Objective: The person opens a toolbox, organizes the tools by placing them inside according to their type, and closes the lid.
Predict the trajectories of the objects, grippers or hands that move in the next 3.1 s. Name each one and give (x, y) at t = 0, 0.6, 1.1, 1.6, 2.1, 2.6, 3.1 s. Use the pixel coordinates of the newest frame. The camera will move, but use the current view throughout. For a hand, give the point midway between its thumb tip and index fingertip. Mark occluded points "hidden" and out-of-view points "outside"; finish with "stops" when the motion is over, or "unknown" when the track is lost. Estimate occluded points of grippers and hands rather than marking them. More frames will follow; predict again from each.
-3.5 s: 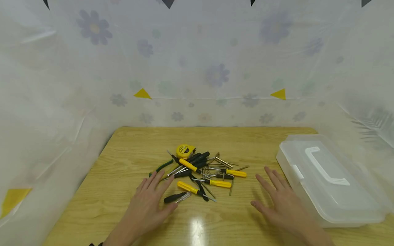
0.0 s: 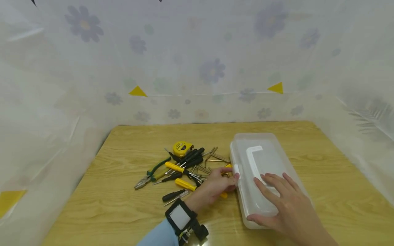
left hand: (239, 173) (238, 170) (240, 169) (236, 177) (234, 189) (236, 179) (235, 179)

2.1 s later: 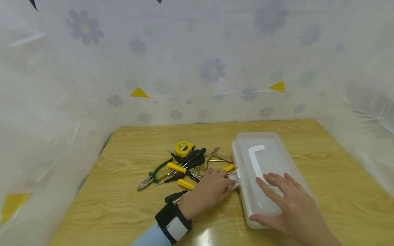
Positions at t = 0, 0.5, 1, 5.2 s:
left hand: (236, 189) (239, 179) (238, 179) unknown
right hand: (256, 198) (256, 197) (257, 190) unknown

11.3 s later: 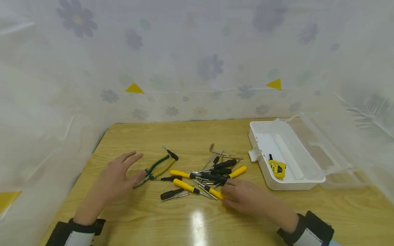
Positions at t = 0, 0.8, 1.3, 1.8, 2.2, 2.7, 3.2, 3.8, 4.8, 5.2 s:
yellow-handled screwdriver: (214, 192) (243, 162) (302, 144) (305, 149) (301, 152) (314, 150) stops
black-handled screwdriver: (214, 177) (214, 177) (214, 177) (214, 177) (214, 177) (214, 177) (214, 180) (217, 184) (229, 176) (261, 158)
left hand: (146, 165) (145, 169) (164, 182) (179, 192) (176, 193) (158, 184) (154, 187) (150, 188) (153, 190) (167, 195)
right hand: (225, 197) (254, 173) (308, 155) (312, 157) (309, 157) (245, 177) (228, 190) (224, 188) (239, 183) (268, 165)

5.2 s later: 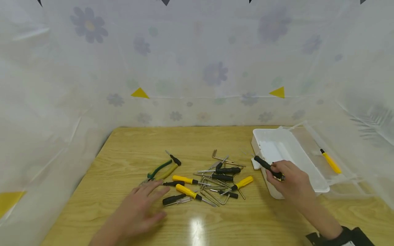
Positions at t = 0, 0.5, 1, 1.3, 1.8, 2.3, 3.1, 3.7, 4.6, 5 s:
black-handled screwdriver: (265, 165) (303, 156) (311, 158) stops
yellow-handled screwdriver: (241, 184) (241, 184) (241, 184) (241, 184) (241, 184) (241, 179) (237, 186) (264, 163) (304, 159) (304, 162)
left hand: (169, 200) (180, 209) (183, 211) (182, 211) (177, 209) (172, 208) (172, 208) (184, 205) (214, 222) (208, 215)
right hand: (272, 172) (309, 163) (317, 165) (318, 165) (291, 166) (244, 190) (246, 194) (272, 172) (312, 166) (299, 165)

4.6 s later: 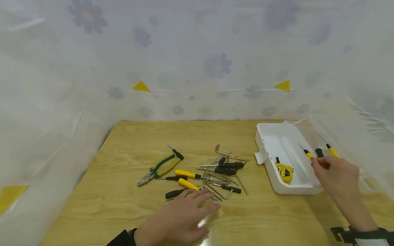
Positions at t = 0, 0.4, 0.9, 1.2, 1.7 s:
left hand: (217, 217) (211, 210) (160, 177) (141, 178) unknown
right hand: (317, 162) (304, 161) (246, 176) (211, 188) unknown

